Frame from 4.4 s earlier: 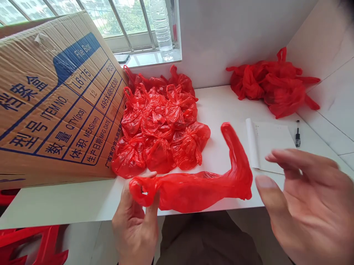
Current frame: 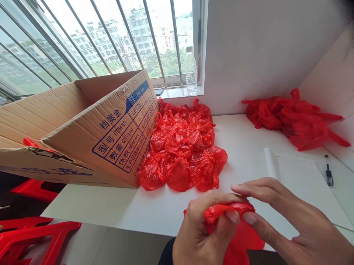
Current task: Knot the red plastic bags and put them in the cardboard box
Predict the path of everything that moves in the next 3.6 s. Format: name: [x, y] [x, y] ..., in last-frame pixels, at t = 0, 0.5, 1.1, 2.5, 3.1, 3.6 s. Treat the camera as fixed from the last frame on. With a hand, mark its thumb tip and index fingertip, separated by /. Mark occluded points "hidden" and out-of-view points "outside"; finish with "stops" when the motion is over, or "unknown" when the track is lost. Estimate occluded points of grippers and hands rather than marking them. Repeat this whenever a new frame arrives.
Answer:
red plastic bag with contents: [235, 234] [222, 219] [222, 218] [215, 214] [181, 185] [165, 158]
left hand: [233, 216]/[237, 204] [216, 187]/[227, 189] [212, 185]/[218, 177] [182, 208]/[184, 188] [164, 180]/[161, 181] [161, 164]/[163, 153]
right hand: [245, 217]/[233, 191] [238, 200]/[232, 181] [241, 204]/[237, 205] [242, 186]/[242, 187] [256, 191]/[253, 182] [247, 196]/[244, 189]

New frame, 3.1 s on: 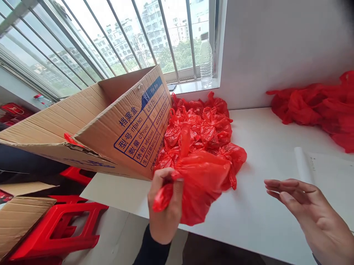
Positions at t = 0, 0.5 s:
red plastic bag with contents: [196, 183] [178, 153]
left hand: [178, 176]/[176, 177] [175, 159]/[177, 148]
right hand: [283, 196]/[279, 185] [271, 200]/[267, 191]

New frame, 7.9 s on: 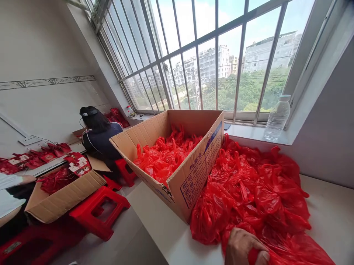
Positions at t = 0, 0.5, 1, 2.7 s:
red plastic bag with contents: hidden [289, 255] outside outside

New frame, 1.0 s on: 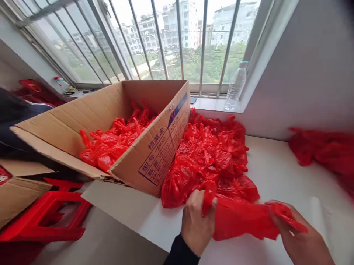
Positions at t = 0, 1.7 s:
left hand: [215, 200]/[215, 201] [227, 213]/[224, 201]

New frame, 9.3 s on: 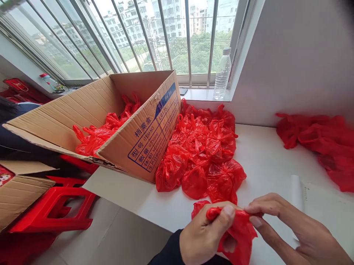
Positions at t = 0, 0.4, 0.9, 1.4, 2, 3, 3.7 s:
red plastic bag with contents: [232, 234] [231, 218] [233, 231] [231, 223] [229, 222] [233, 222] [198, 156]
left hand: [230, 207]/[249, 221] [243, 230]/[233, 224] [228, 217]/[238, 212] [209, 222]/[215, 200] [222, 226]/[221, 200] [208, 220]/[214, 200] [194, 166]/[195, 155]

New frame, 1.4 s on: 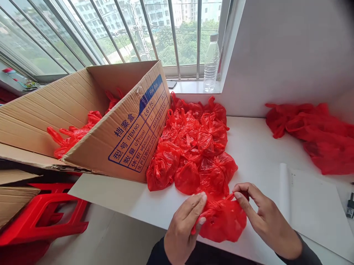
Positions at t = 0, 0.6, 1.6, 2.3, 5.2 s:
red plastic bag with contents: [222, 219] [222, 217] [225, 216] [189, 153] [169, 165]
left hand: [201, 220]/[206, 198] [215, 222]/[213, 196] [201, 217]/[206, 197] [183, 164]/[185, 153] [7, 258]/[24, 240]
right hand: [237, 195]/[235, 197] [228, 203]/[221, 192] [241, 198]/[235, 192] [244, 195]/[239, 185] [177, 174]/[179, 159]

